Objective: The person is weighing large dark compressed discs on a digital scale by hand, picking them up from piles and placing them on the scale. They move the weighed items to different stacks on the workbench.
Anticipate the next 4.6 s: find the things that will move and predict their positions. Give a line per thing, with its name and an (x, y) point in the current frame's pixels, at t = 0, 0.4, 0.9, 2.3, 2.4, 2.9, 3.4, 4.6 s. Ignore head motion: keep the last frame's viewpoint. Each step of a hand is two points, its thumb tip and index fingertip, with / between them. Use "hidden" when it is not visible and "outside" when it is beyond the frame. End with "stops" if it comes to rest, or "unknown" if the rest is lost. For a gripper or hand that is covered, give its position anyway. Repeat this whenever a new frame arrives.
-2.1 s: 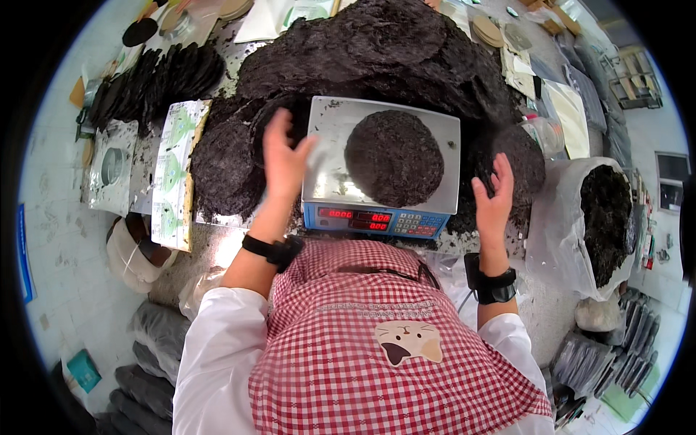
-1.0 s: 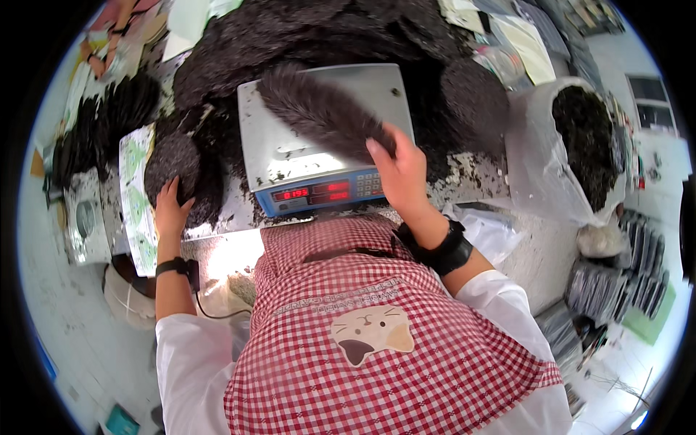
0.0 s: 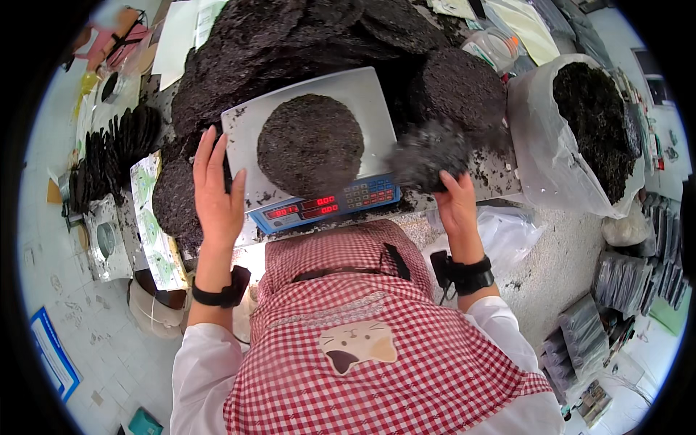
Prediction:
ragged dark seaweed scrap: (431, 156) (436, 162) (441, 169) (417, 170) (417, 170) (417, 170) hidden hidden
left hand: (242, 169)/(230, 134) (316, 159)/(317, 135) (298, 155)/(295, 127) (231, 187)/(200, 159) (216, 206)/(185, 183) (243, 199)/(217, 166) (281, 196)/(271, 160) (202, 217)/(186, 199)
right hand: (438, 170)/(440, 156) (326, 139)/(335, 126) (452, 149)/(453, 145) (519, 39)/(515, 38) (519, 39)/(517, 39) (472, 25)/(466, 21) (359, 145)/(354, 136) (364, 69)/(367, 54)

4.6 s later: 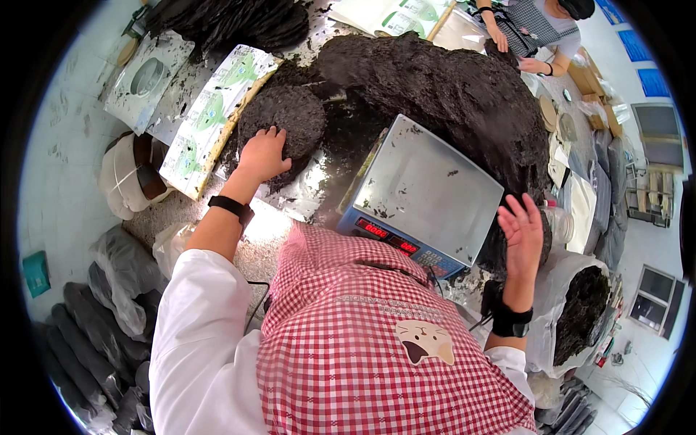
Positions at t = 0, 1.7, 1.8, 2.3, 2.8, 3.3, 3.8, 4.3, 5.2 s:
dark round seaweed disc: (282, 123) (452, 166) (460, 183) (428, 198) (428, 198) (428, 198) (524, 234) (533, 244) (533, 244)
dark round seaweed disc: hidden (383, 151) (340, 130) (257, 110) (245, 106) (322, 103) (440, 199) (439, 207) (439, 207)
left hand: (283, 161)/(281, 129) (340, 191)/(358, 180) (300, 163)/(307, 134) (225, 174)/(228, 157) (226, 167)/(223, 145) (284, 158)/(294, 121) (403, 222)/(432, 210) (302, 145)/(291, 109) (360, 211)/(386, 188)
right hand: (523, 209)/(524, 194) (483, 216)/(489, 201) (499, 225)/(501, 211) (452, 273)/(469, 278) (466, 265)/(486, 260) (476, 242)/(493, 235) (533, 262)/(533, 262) (486, 273)/(497, 267) (445, 246)/(468, 242)

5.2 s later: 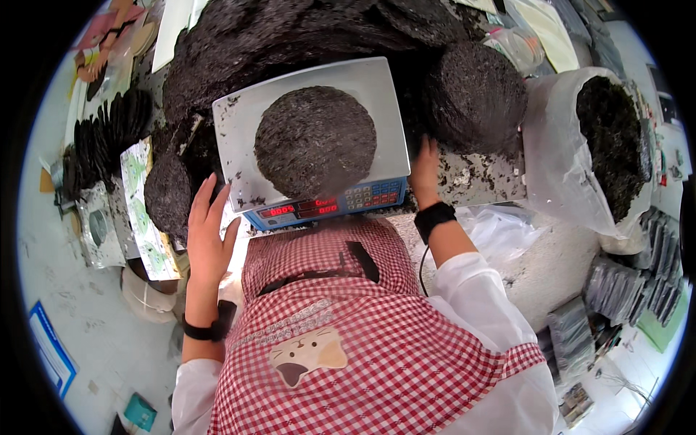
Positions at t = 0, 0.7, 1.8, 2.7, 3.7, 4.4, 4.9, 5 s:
dark round seaweed disc: (315, 142) (319, 141) (310, 142) outside hidden hidden hidden hidden
dark round seaweed disc: (167, 194) (167, 194) (167, 194) (167, 194) (120, 209) (313, 140) (313, 140) (314, 151)
left hand: (233, 218)/(228, 185) (226, 212)/(219, 181) (240, 215)/(240, 184) (205, 207)/(185, 184) (134, 236)/(125, 220) (206, 206)/(181, 189) (207, 199)/(182, 178) (206, 199)/(182, 177)
right hand: (405, 155)/(426, 135) (363, 127)/(374, 84) (427, 137)/(427, 125) (480, 11)/(478, 6) (348, 98)/(346, 58) (407, 139)/(423, 93) (345, 181)/(332, 134) (353, 198)/(329, 158)

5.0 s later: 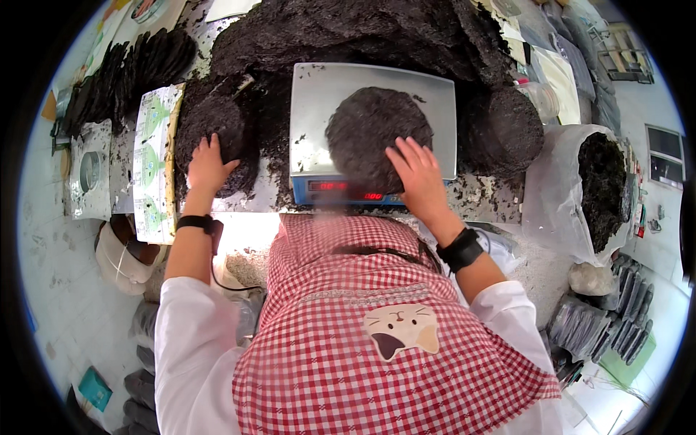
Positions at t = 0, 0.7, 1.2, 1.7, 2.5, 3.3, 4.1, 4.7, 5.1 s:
dark round seaweed disc: (378, 139) (378, 139) (400, 139) (521, 121) (522, 127) (522, 127) hidden hidden hidden
dark round seaweed disc: (214, 130) (214, 130) (214, 130) (214, 130) (195, 118) (370, 133) (537, 122) (524, 133) (524, 133)
dark round seaweed disc: hidden hidden hidden hidden hidden (216, 133) (211, 131) (169, 113) (382, 132)
left hand: (233, 162)/(212, 132) (352, 190)/(358, 142) (335, 161)/(359, 130) (230, 140)/(203, 114) (191, 150)/(191, 128) (229, 162)/(217, 134) (224, 162)/(215, 131) (168, 150)/(163, 135) (349, 173)/(363, 137)
right hand: (397, 190)/(391, 149) (378, 157)/(378, 137) (469, 157)/(485, 131) (535, 146)/(536, 144) (436, 143)/(439, 115) (486, 139)/(507, 102) (550, 150)/(556, 144) (484, 153)/(497, 122) (474, 147)/(488, 112)

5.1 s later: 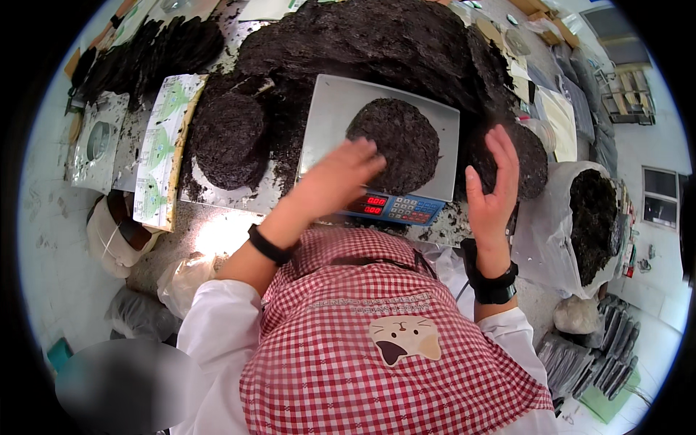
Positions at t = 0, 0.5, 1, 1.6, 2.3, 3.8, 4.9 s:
dark round seaweed disc: (394, 146) (394, 146) (389, 148) (396, 147) (523, 164) stops
dark round seaweed disc: hidden hidden hidden hidden hidden (237, 122) (362, 115)
left hand: (356, 182)/(374, 150) (245, 155)/(239, 124) (285, 140)/(277, 104) (361, 182)/(378, 159) (259, 149)/(239, 123) (233, 148)/(232, 133) (326, 133)/(341, 130)
right hand: (474, 168)/(490, 137) (485, 153)/(524, 121) (398, 180)/(404, 144) (472, 174)/(481, 156) (546, 199)/(558, 198) (399, 195)/(406, 153) (460, 163)/(471, 150)

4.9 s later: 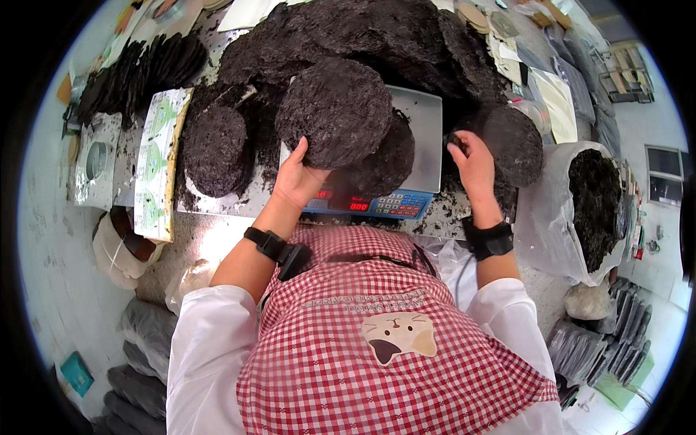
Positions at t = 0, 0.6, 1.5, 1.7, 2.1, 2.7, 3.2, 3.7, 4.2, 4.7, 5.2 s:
dark round seaweed disc: (375, 156) (497, 129) (527, 138) stops
dark round seaweed disc: (334, 113) (363, 116) (369, 142) (374, 149) (486, 140) (486, 140) (486, 140) (486, 140) (486, 140) hidden hidden
dark round seaweed disc: (214, 141) (214, 141) (214, 141) (214, 141) (233, 110) (318, 131) (310, 117) (374, 133) (374, 150) (507, 119) (378, 108)
dark round seaweed disc: hidden hidden hidden hidden hidden (279, 120) (265, 118) (221, 141) (211, 107) (331, 122) (304, 90)
left hand: (301, 135)/(318, 130) (331, 171)/(345, 132) (227, 165)/(223, 141) (225, 162)/(220, 140) (220, 161)/(216, 141) (281, 169)/(297, 127) (287, 161)/(289, 132) (199, 163)/(200, 148) (183, 143)/(186, 125) (289, 136)/(289, 127) (289, 114)/(290, 93)
right hand: (445, 150)/(455, 135) (515, 172)/(519, 168) (382, 188)/(380, 148) (413, 187)/(396, 160) (468, 168)/(496, 128) (320, 205)/(321, 139) (312, 197)/(307, 132) (383, 189)/(377, 151) (385, 196)/(402, 138) (532, 157)/(536, 147) (443, 124)/(447, 97)

